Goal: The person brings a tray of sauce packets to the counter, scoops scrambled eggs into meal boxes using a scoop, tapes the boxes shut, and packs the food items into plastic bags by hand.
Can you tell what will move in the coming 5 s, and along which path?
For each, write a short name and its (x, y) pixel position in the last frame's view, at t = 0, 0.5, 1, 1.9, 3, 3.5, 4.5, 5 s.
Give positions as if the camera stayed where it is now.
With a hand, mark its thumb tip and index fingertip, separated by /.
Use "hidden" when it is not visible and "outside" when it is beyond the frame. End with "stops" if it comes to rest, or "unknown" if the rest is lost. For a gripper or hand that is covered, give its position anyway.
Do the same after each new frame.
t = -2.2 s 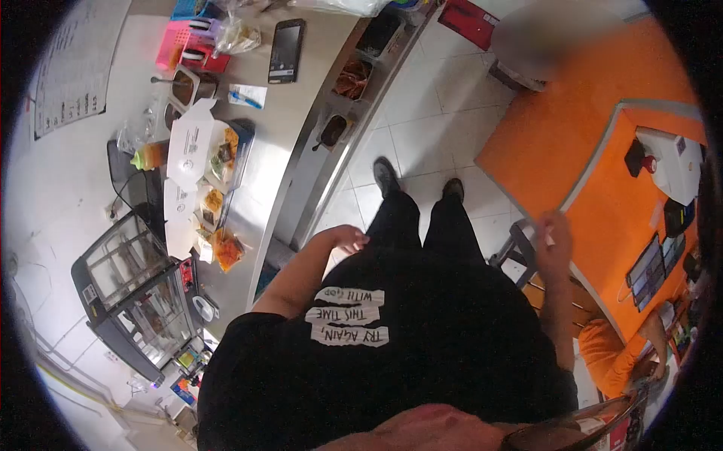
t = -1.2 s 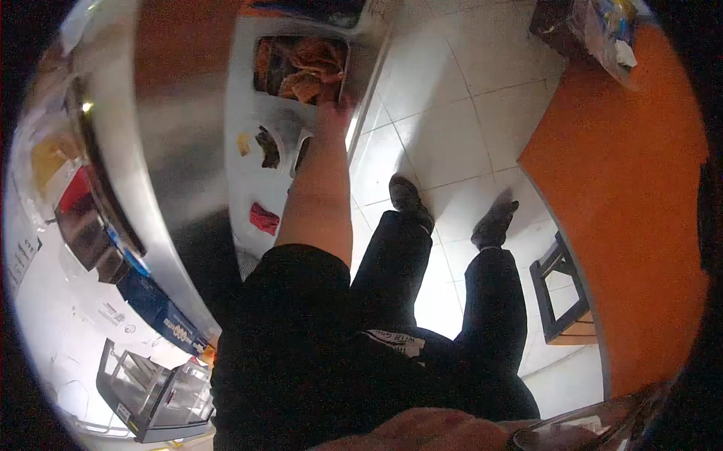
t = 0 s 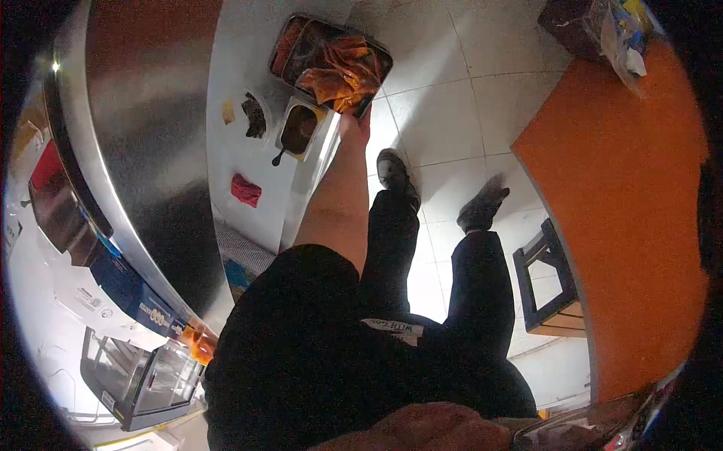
steel tray of orange and dark sauce packets: (336, 65) (322, 64) (340, 80) outside (231, 392) (221, 383) (187, 378) (175, 376)
steel tray of red-orange sauce packets: (282, 50) (272, 57) (287, 51) outside (211, 362) (205, 357) (220, 368) (220, 368)
left hand: (352, 105)/(352, 95) (337, 103)/(336, 96) (350, 128)/(349, 118) outside (268, 386)/(261, 374) (254, 382)/(252, 372) (252, 381)/(249, 374) (232, 374)/(221, 369)

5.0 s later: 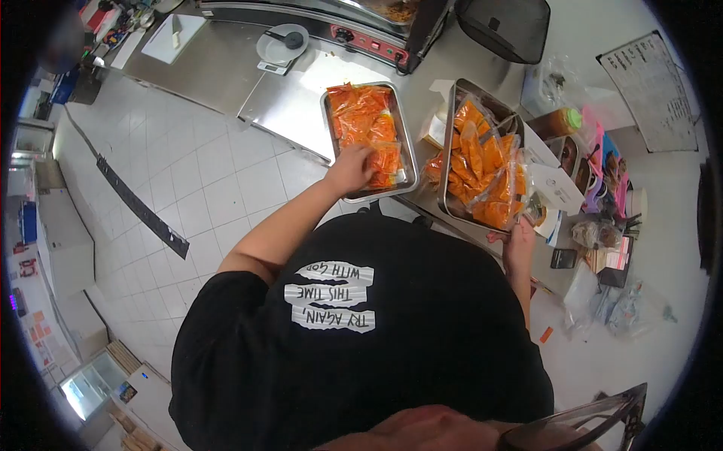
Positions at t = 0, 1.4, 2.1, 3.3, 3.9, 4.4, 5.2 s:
steel tray of orange and dark sauce packets: (483, 158) (458, 176) (441, 167) (368, 136) (382, 154) (515, 260) (545, 332)
steel tray of red-orange sauce packets: (368, 140) (368, 140) (368, 140) (368, 140) (375, 223) (479, 323) (514, 367)
left hand: (372, 170)/(372, 147) (363, 163)/(366, 142) (345, 156)/(351, 132) (342, 167)/(337, 150) (343, 189)/(343, 164) (464, 279)/(478, 246) (519, 345)/(540, 322)
right hand: (514, 220)/(502, 212) (490, 228)/(480, 229) (477, 216)/(467, 217) (404, 152)/(404, 158) (411, 203)/(414, 183) (516, 301)/(521, 283) (528, 355)/(533, 345)

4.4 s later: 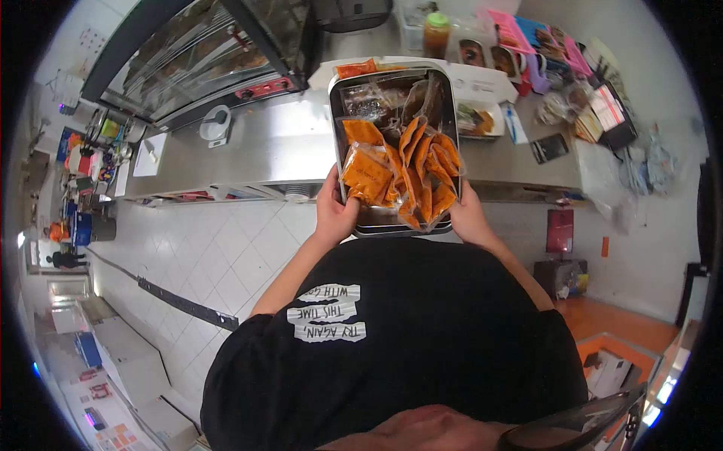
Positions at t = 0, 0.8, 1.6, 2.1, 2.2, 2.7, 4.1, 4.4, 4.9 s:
steel tray of orange and dark sauce packets: (398, 151) (541, 219) (553, 218) (577, 310) (563, 339) (545, 383) hidden hidden hidden
steel tray of red-orange sauce packets: (401, 230) (525, 278) (532, 280) (550, 339) (536, 362) (516, 402) hidden hidden hidden
left hand: (354, 195)/(344, 160) (503, 245)/(510, 205) (517, 242)/(519, 206) (550, 309)/(572, 282) (551, 318)/(573, 299) (528, 270)/(536, 251) (372, 308)/(373, 312) (365, 296)/(362, 293) (344, 174)/(341, 174)
right hand: (439, 191)/(441, 172) (548, 260)/(549, 245) (558, 258)/(558, 243) (558, 343)/(564, 333) (546, 370)/(553, 363) (534, 412)/(539, 406) (536, 268)/(532, 265) (503, 235)/(499, 234) (493, 159)/(492, 154)

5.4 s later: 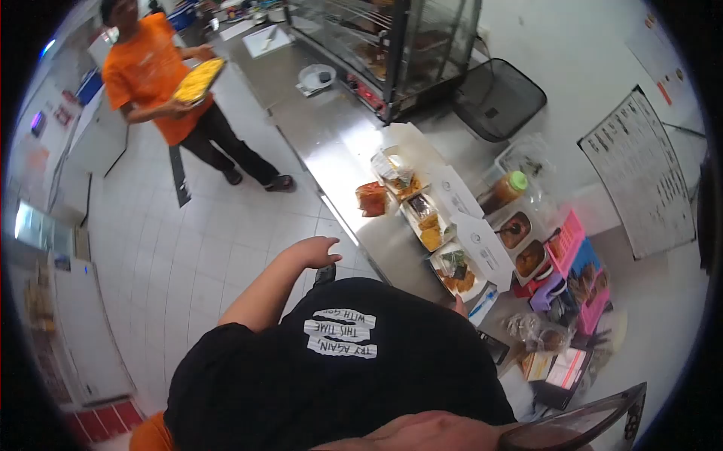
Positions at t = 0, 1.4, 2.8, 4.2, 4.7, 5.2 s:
black plastic scoop: (322, 76) (322, 76) (322, 76) (440, 115) (425, 124) (414, 136)
left hand: (338, 258)/(335, 241) (363, 301)/(352, 280) (332, 166)/(329, 155) (420, 87)/(433, 86) (399, 122)/(402, 120) (399, 126)/(402, 125)
right hand: (443, 311)/(457, 294) (459, 306)/(458, 304) (507, 277)/(502, 269) (409, 105)/(413, 103) (420, 119)/(423, 123) (408, 133)/(412, 137)

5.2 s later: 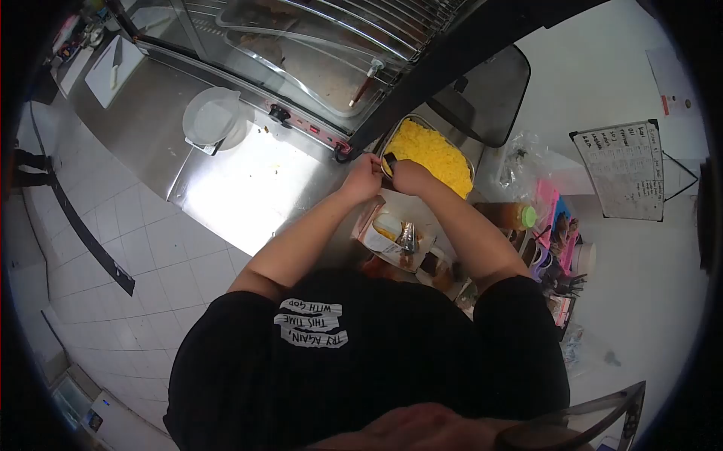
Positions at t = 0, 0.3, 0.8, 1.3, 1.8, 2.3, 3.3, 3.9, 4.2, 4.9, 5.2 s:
black plastic scoop: (389, 162) (400, 161) (441, 163) (399, 154) (402, 166) (478, 198) (435, 266) (443, 150) (401, 148) (428, 163) (487, 186)
portion of scrambled eggs: hidden hidden hidden hidden (394, 153) (461, 173) (396, 257) stops
portion of scrambled eggs: hidden hidden hidden hidden hidden hidden hidden hidden hidden (416, 150) (471, 163)
left hand: (378, 172)/(378, 164) (389, 184)/(391, 174) (385, 235)/(392, 229) (376, 171)/(379, 176) (375, 176)/(376, 167) (380, 253)/(389, 241) (389, 241)/(387, 233) (387, 172)/(380, 161) (377, 170)/(379, 167) (362, 196)/(359, 179) (361, 239)/(368, 234)
right hand: (393, 178)/(396, 177) (405, 167)/(397, 173) (447, 172)/(437, 173) (400, 169)/(401, 167) (411, 166)/(402, 170) (478, 202)/(471, 206) (425, 280)/(428, 269) (443, 160)/(440, 155) (398, 164)/(398, 162) (431, 167)/(427, 169) (482, 193)/(475, 194)

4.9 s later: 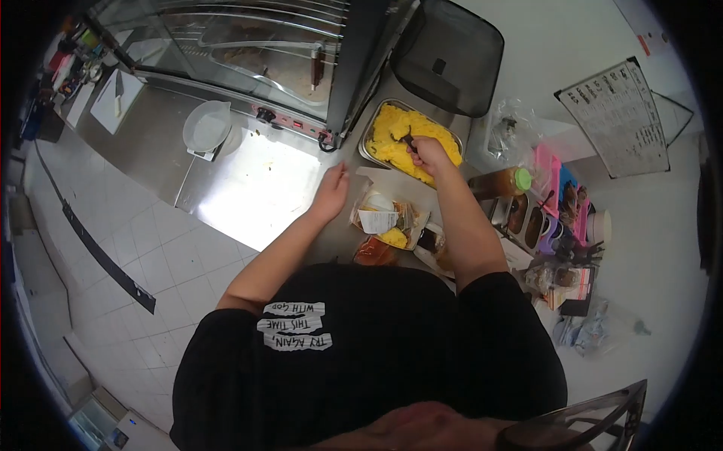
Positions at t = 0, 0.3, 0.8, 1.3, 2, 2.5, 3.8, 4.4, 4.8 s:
black plastic scoop: (402, 135) (452, 137) (466, 259) (462, 262) (390, 111) (378, 146) (512, 283) (509, 287) (488, 276)
portion of scrambled eggs: (398, 131) (448, 131) (463, 254) (434, 261) stops
portion of scrambled eggs: hidden hidden hidden hidden hidden (374, 147) (511, 278) (491, 292) (491, 292)
left hand: (345, 176)/(342, 162) (345, 213)/(352, 208) (401, 235)/(406, 233) (393, 188)/(397, 184) (369, 164)/(368, 158) (369, 169)/(367, 166) (362, 218)/(369, 209) (371, 225)/(377, 219) (340, 228)/(346, 222)
right hand: (412, 143)/(408, 145) (462, 157)/(456, 158) (476, 276)/(471, 269) (459, 286)/(461, 275) (390, 125)/(390, 126) (382, 151)/(381, 154) (512, 300)/(509, 295) (502, 304)/(506, 297) (496, 295)/(495, 288)

